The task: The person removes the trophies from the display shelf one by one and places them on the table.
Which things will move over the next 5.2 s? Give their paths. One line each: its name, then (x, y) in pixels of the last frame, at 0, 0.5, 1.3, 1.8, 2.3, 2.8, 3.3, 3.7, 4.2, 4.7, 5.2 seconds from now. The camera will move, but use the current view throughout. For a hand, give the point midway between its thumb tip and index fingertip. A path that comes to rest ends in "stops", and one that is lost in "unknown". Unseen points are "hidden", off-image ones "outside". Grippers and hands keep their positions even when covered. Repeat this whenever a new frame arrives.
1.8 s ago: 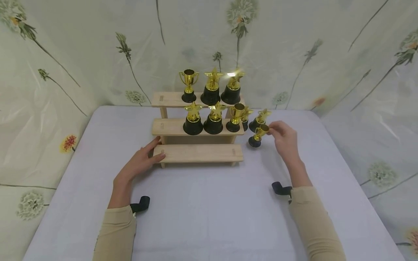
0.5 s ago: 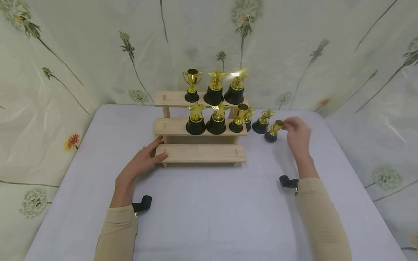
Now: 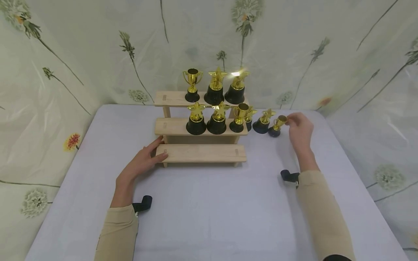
right hand: (294, 118) (295, 116) (296, 116) (297, 118) (296, 121) (291, 122) (287, 120) (279, 119) (274, 118) (269, 118) (263, 116)

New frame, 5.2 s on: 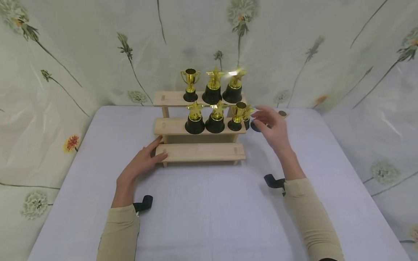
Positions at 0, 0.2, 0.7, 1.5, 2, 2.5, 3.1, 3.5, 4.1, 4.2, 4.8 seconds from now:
small gold cup trophy: (238, 117) (238, 117) (238, 117) (238, 117) (238, 117) (239, 117) (245, 116) (250, 115) (257, 117) (257, 117) (253, 124)
right hand: (261, 114) (259, 113) (254, 111) (250, 109) (247, 108) (249, 108) (255, 108) (261, 108) (268, 109) (269, 110) (264, 118)

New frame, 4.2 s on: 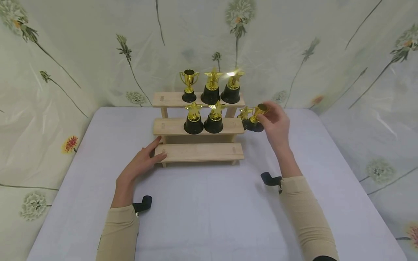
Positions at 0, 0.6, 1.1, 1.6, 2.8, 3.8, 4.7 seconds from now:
small gold cup trophy: (255, 117) (251, 124) (248, 130) (246, 131) (247, 133) (245, 133) (242, 135)
right hand: (266, 110) (261, 118) (258, 124) (254, 125) (256, 126) (255, 126) (259, 123)

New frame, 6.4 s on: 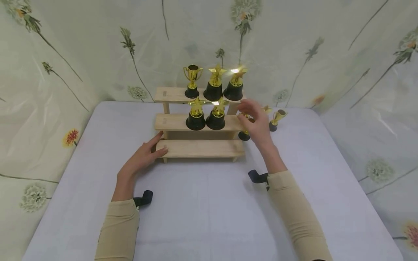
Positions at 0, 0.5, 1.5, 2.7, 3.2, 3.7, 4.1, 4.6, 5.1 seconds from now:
gold star trophy: (217, 115) (217, 115) (217, 115) (225, 114) (233, 114) (241, 113) (247, 113) (254, 114) (262, 116)
right hand: (246, 109) (237, 108) (230, 106) (240, 103) (248, 103) (255, 102) (261, 102) (271, 104) (278, 105)

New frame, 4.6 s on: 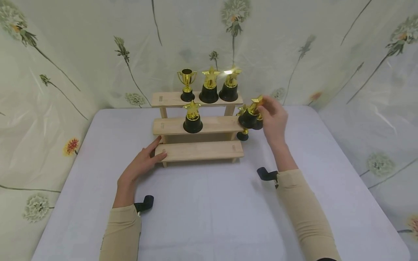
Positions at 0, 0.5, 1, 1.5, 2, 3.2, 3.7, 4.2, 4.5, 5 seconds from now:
gold star trophy: (250, 114) (258, 115) (264, 115) (269, 116) (265, 122) (259, 130) stops
right hand: (265, 103) (273, 103) (279, 104) (283, 106) (278, 113) (271, 122) (271, 122) (271, 122) (272, 123) (271, 119)

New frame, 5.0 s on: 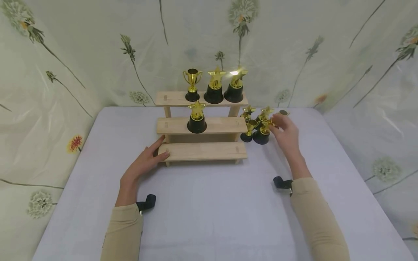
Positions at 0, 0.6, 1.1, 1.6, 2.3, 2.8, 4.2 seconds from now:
right hand: (276, 120) (271, 116) (260, 116) (250, 115) (232, 116) (223, 115) (208, 109)

